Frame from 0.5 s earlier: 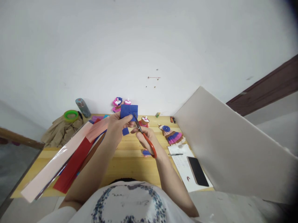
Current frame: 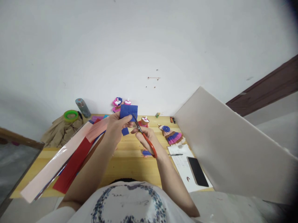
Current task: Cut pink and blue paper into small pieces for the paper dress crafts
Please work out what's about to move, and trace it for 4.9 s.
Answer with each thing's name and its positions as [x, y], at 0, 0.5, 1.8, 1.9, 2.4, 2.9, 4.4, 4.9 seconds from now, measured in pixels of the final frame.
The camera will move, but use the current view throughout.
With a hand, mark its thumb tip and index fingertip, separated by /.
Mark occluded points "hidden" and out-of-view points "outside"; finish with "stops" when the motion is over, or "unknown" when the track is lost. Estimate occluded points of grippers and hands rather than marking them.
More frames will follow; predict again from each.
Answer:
red-handled scissors: [144, 136] [144, 136] [143, 136] [143, 136] [142, 136] [142, 136] [147, 130] [148, 130]
folded blue paper: [129, 112] [127, 113] [125, 118] [125, 117] [125, 120] [124, 119] [130, 126] [132, 126]
left hand: [134, 115]/[131, 116] [134, 116]/[130, 118] [127, 117]/[124, 117] [127, 117]/[124, 117] [127, 118]/[124, 120] [127, 117]/[123, 119] [137, 128]/[134, 128] [135, 125]/[134, 129]
right hand: [133, 135]/[133, 137] [132, 135]/[132, 136] [132, 134]/[131, 136] [132, 134]/[131, 137] [132, 133]/[130, 137] [132, 133]/[129, 136] [137, 128]/[137, 129] [136, 127]/[140, 131]

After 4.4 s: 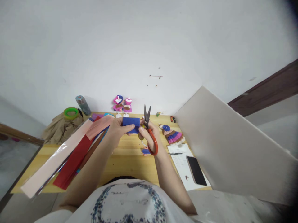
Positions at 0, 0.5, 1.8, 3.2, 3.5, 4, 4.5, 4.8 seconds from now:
red-handled scissors: [149, 129] [149, 129] [147, 141] [152, 129] [152, 128] stops
folded blue paper: [131, 125] [133, 125] [130, 118] [136, 126] [136, 125] [136, 127] stops
left hand: [138, 127]/[135, 126] [136, 124]/[135, 128] [133, 120]/[130, 121] [139, 128]/[136, 129] [138, 126]/[136, 127] [134, 127]/[134, 125] stops
right hand: [138, 127]/[138, 128] [137, 126]/[141, 129] [137, 143]/[135, 138] [139, 128]/[142, 127] [138, 128]/[141, 126] [139, 128]/[142, 127] [144, 128]/[144, 125] [145, 124]/[141, 124]

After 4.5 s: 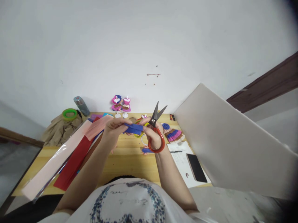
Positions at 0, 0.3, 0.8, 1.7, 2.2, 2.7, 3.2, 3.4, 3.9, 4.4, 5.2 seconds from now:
red-handled scissors: [154, 126] [152, 126] [150, 126] [149, 127] [147, 129] [150, 126] [148, 125] [148, 125] [138, 136] stops
folded blue paper: [135, 129] [135, 129] [134, 129] [134, 129] [132, 131] [132, 128] [132, 125] [132, 125] [123, 114] stops
left hand: [130, 125]/[130, 124] [133, 125]/[132, 125] [133, 126]/[132, 125] [137, 127]/[131, 129] [135, 126]/[131, 130] [136, 127]/[131, 130] [133, 124]/[132, 127] [135, 125]/[133, 125] [127, 113]/[127, 115] stops
right hand: [141, 127]/[142, 125] [143, 124]/[139, 123] [136, 128]/[138, 124] [138, 129]/[138, 124] [135, 132]/[136, 128] [139, 124]/[139, 125] [136, 123]/[139, 123] [135, 122]/[138, 122] [129, 137]/[128, 135] [128, 135]/[128, 135] [129, 133]/[126, 134]

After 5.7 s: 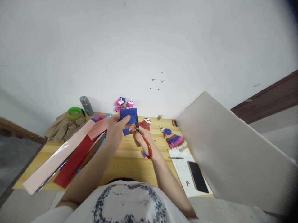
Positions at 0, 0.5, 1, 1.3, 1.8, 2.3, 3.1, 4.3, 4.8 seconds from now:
right hand: [136, 133]/[130, 135] [136, 133]/[131, 136] [136, 133]/[135, 137] [135, 133]/[131, 137] [135, 132]/[131, 137] [135, 132]/[131, 138] [134, 133]/[133, 141] [133, 132]/[133, 137] [133, 133]/[135, 139]

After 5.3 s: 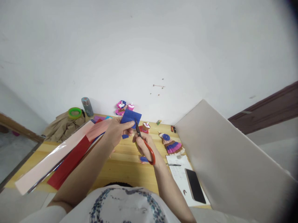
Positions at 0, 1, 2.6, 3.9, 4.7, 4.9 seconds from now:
left hand: [137, 122]/[133, 125] [135, 120]/[133, 125] [135, 125]/[132, 130] stops

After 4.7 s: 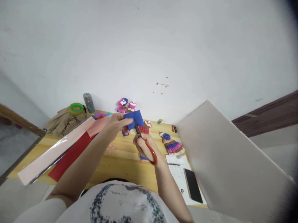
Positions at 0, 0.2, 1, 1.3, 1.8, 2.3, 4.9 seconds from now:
red-handled scissors: [143, 141] [143, 141] [143, 142] [154, 137] [156, 132] [155, 143] [150, 145]
folded blue paper: [134, 120] [134, 119] [132, 116] [136, 121] [141, 126] [138, 123] [142, 125]
left hand: [134, 121]/[132, 126] [134, 121]/[132, 127] [132, 118]/[130, 124] [137, 122]/[134, 128] [142, 128]/[138, 135] [140, 126]/[135, 130] [144, 129]/[139, 135]
right hand: [135, 138]/[136, 146] [134, 138]/[135, 146] [135, 144]/[134, 146] [146, 135]/[144, 133] [144, 128]/[144, 132] [148, 143]/[143, 142] [144, 146]/[138, 147]

